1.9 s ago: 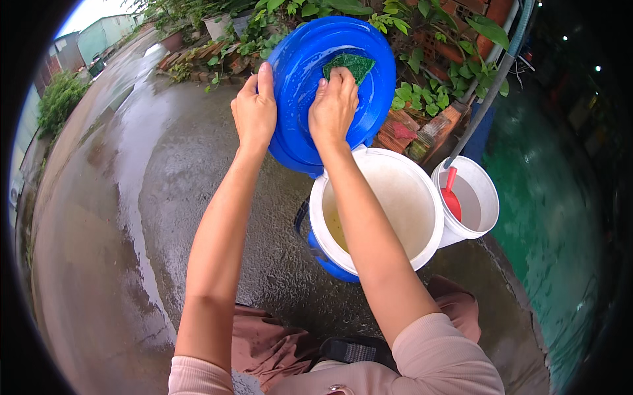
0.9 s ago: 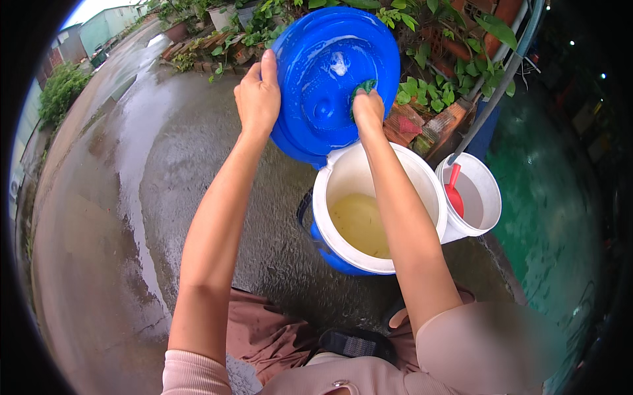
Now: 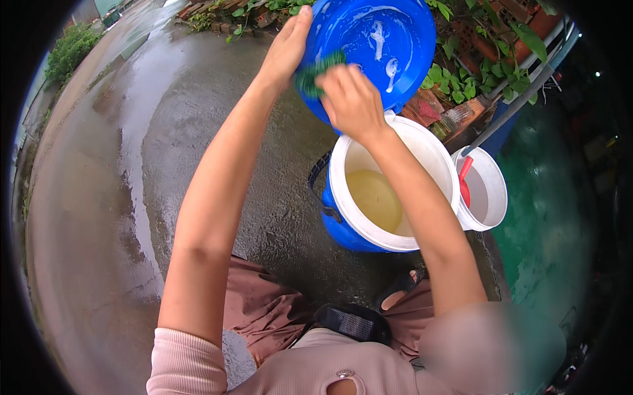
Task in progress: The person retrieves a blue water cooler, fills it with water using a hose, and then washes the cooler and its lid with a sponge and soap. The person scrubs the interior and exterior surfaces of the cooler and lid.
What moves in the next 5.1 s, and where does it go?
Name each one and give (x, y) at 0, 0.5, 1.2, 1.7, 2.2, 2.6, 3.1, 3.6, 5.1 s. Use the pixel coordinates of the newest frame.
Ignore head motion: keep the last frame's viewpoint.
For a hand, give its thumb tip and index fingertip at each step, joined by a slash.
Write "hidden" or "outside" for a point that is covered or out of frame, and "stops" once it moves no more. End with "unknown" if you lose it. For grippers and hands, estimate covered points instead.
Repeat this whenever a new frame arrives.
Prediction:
green scouring sponge: (319, 75) (376, 119) (421, 162) (354, 141) (329, 156) (341, 162) (358, 134) hidden (367, 155)
blue water cooler with hinged lid: (392, 184) (383, 179) (379, 178) (386, 181) (385, 187) (392, 192) (392, 195) (375, 181) (328, 193)
left hand: (302, 8)/(312, 12) (347, 144)/(325, 118) (342, 107)/(334, 102) (339, 104)/(331, 101) (340, 111)/(332, 107) (350, 117)/(337, 111) (353, 119)/(341, 111) (331, 111)/(323, 103) (286, 127)/(285, 121)
right hand: (339, 98)/(335, 86) (351, 206)/(347, 204) (429, 183)/(425, 176) (344, 153)/(346, 149) (341, 138)/(341, 136) (345, 157)/(364, 141) (356, 143)/(366, 128) (323, 186)/(319, 194) (376, 183)/(372, 171)

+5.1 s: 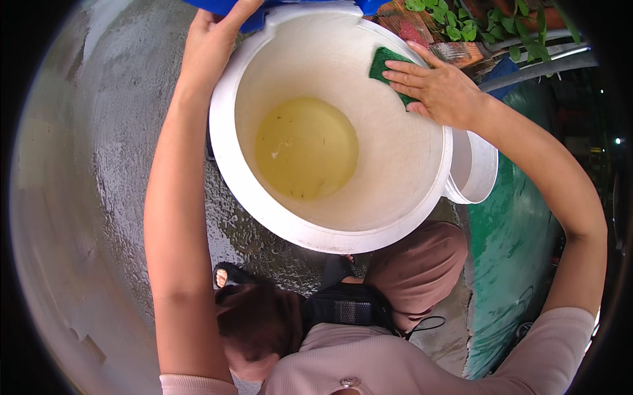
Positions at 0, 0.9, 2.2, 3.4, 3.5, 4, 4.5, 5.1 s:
blue water cooler with hinged lid: (330, 133) (309, 120) (315, 128) (317, 141) (318, 138) (322, 139) (318, 138) (316, 125)
left hand: outside outside outside outside outside outside (298, 1)/outside outside
right hand: (407, 123)/(395, 99) (342, 178)/(342, 170) (260, 164)/(263, 163) (264, 166)/(266, 165) (267, 174)/(269, 173) (272, 180)/(273, 178) (259, 176)/(260, 174) (325, 150)/(327, 148)

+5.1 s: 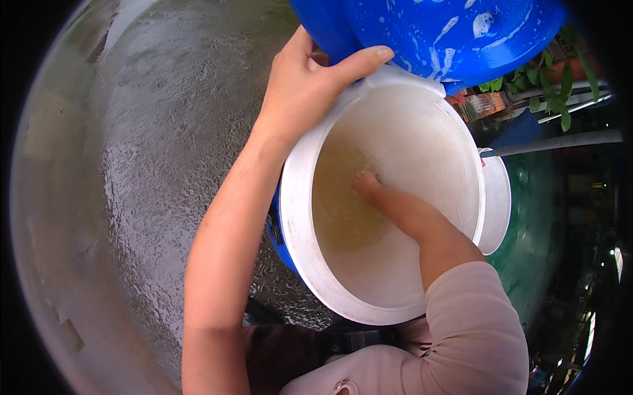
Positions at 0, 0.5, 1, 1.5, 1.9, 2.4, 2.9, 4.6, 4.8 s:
green scouring sponge: hidden hidden (332, 137) (310, 158) (391, 121) (352, 140) (313, 170) (403, 171) (357, 154)
blue water cooler with hinged lid: (380, 196) (382, 197) (382, 197) (384, 201) (398, 195) (403, 194) (396, 192) (403, 191) (403, 191)
left hand: (386, 56)/(363, 44) (388, 59)/(359, 37) (382, 50)/(353, 31) (365, 65)/(342, 50) (369, 62)/(348, 52) (377, 66)/(356, 54) (359, 59)/(343, 47) (350, 144)/(333, 124) (340, 119)/(330, 128)
right hand: (358, 194)/(359, 192) (301, 208)/(300, 207) (346, 134)/(341, 131) (329, 129)/(325, 128) (399, 118)/(401, 115) (344, 143)/(334, 137) (322, 162)/(315, 158) (439, 173)/(436, 156) (388, 149)/(383, 147)

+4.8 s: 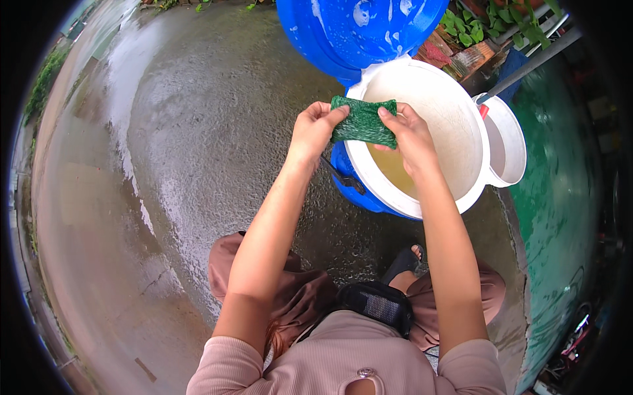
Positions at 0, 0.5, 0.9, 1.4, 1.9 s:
green scouring sponge: (364, 121) (356, 100) (363, 104) (356, 96) (408, 115)
left hand: (345, 103)/(341, 111) (330, 92)/(325, 98) (336, 88)/(329, 92) (333, 96)/(326, 101) (341, 121)/(325, 118)
right hand: (383, 112)/(381, 113) (371, 98)/(377, 104) (384, 100)/(390, 106) (376, 99)/(381, 103) (435, 94)/(432, 95)

